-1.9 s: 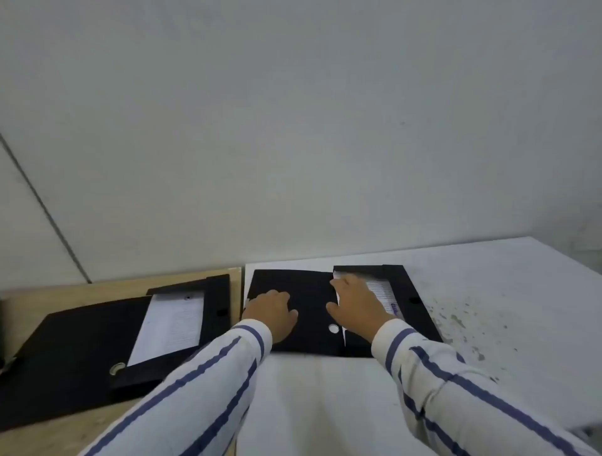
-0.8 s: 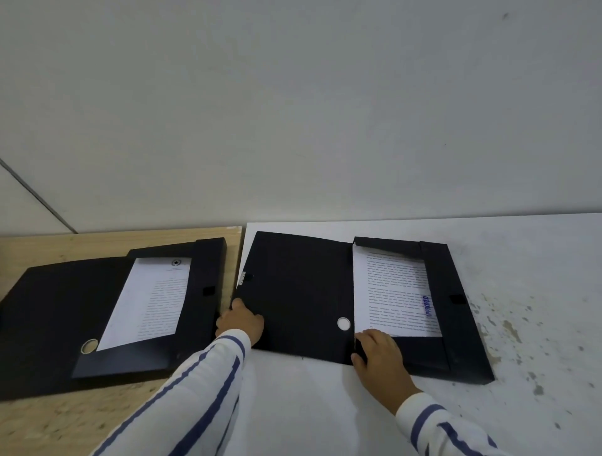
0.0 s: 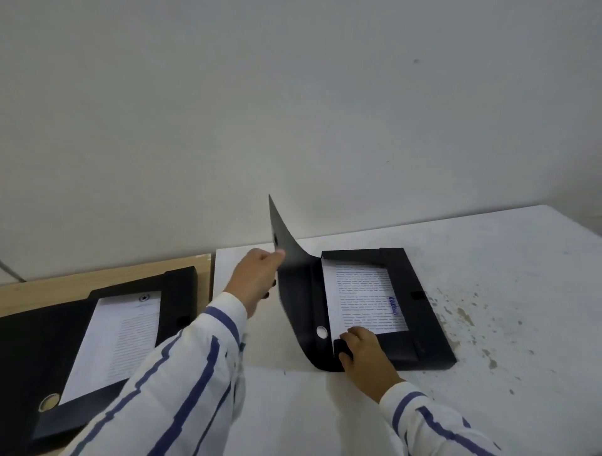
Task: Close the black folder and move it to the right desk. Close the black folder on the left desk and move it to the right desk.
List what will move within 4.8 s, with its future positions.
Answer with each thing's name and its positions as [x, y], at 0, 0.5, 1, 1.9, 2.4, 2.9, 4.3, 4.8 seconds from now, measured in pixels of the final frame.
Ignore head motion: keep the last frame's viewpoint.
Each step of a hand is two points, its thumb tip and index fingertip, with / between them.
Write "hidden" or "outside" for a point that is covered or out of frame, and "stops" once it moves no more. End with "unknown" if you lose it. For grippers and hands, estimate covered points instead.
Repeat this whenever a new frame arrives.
black box folder: [362, 308] [369, 298] [373, 308] [368, 311] [398, 294] [439, 270] [432, 243] [432, 243]
left hand: [281, 249]/[279, 265] [356, 284]/[342, 284] [365, 314]/[330, 297] [357, 324]/[336, 311] [396, 301]/[375, 289] [451, 270]/[428, 262] [372, 336]/[345, 323] outside
right hand: [340, 350]/[340, 332] [414, 305]/[409, 312] [431, 302]/[422, 293] [418, 320]/[424, 304] [454, 295]/[452, 284] [498, 261]/[494, 252] [397, 320]/[383, 308] outside/[245, 439]

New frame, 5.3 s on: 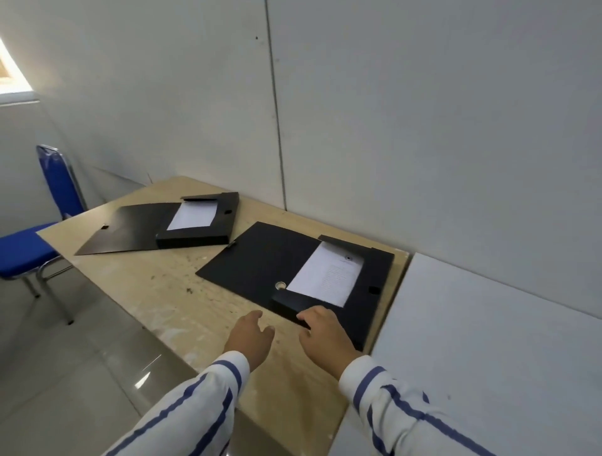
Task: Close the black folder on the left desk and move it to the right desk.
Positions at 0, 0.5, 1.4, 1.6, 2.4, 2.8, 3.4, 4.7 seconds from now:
black box folder: [301, 277] [301, 277] [300, 275] [298, 269] [329, 275] [340, 287] [339, 293] [432, 317]
left hand: [270, 324]/[260, 309] [224, 284]/[216, 278] [215, 259]/[211, 271] [210, 242]/[209, 251] [319, 248]/[319, 246] [328, 282]/[318, 263] [326, 290]/[312, 263] [400, 307]/[392, 290]
right hand: [301, 326]/[296, 312] [276, 299]/[276, 282] [274, 300]/[280, 287] [273, 299]/[279, 286] [354, 259]/[344, 264] [362, 288]/[374, 269] [356, 297]/[374, 286] [479, 350]/[482, 344]

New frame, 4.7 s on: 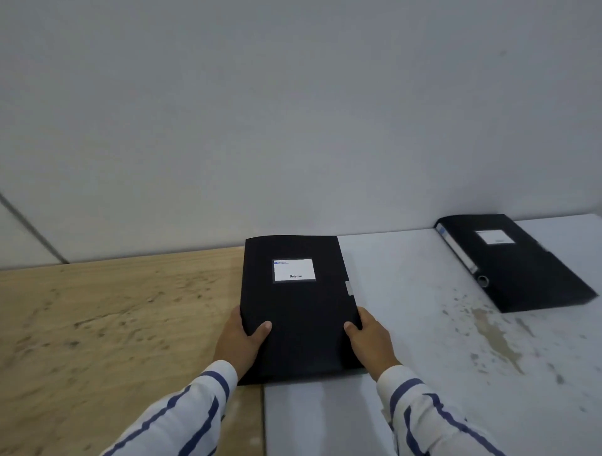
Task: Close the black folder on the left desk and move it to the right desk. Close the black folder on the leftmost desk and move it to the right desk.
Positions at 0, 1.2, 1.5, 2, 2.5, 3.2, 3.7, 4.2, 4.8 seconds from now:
black box folder: [299, 307] [398, 285] [400, 282] [401, 279] [407, 259] stops
left hand: [269, 321]/[253, 305] [406, 287]/[374, 274] [408, 283]/[376, 271] [409, 283]/[377, 270] [381, 296]/[360, 286] [121, 435]/[123, 417] outside outside outside
right hand: [348, 320]/[347, 311] [450, 291]/[450, 277] [452, 285]/[452, 273] [452, 284]/[452, 271] [406, 299]/[399, 288] [171, 428]/[164, 398] outside outside outside

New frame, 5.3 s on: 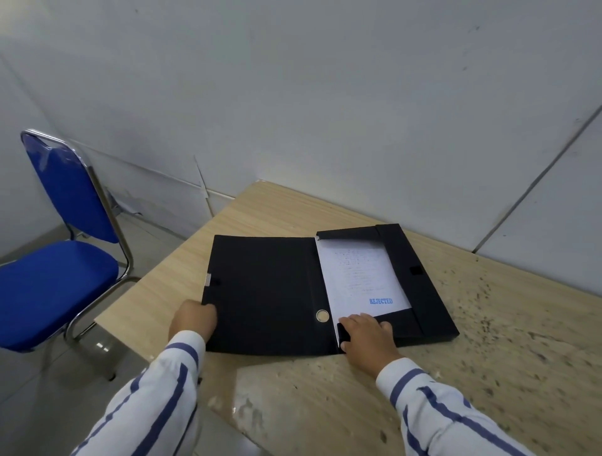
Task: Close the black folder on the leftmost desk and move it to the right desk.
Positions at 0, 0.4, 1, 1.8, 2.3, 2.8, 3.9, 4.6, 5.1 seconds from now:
black box folder: [325, 292] [361, 285] [383, 278] [373, 287] [390, 296] [483, 326] outside outside outside
left hand: [205, 309]/[208, 320] [301, 230]/[300, 245] [380, 293]/[355, 280] [367, 296]/[328, 272] [373, 301]/[348, 286] [464, 323]/[436, 297] outside outside outside
right hand: [341, 337]/[339, 319] [354, 319]/[358, 304] [456, 282]/[441, 280] [415, 293]/[431, 277] [441, 314]/[446, 301] [558, 368]/[556, 354] outside outside outside

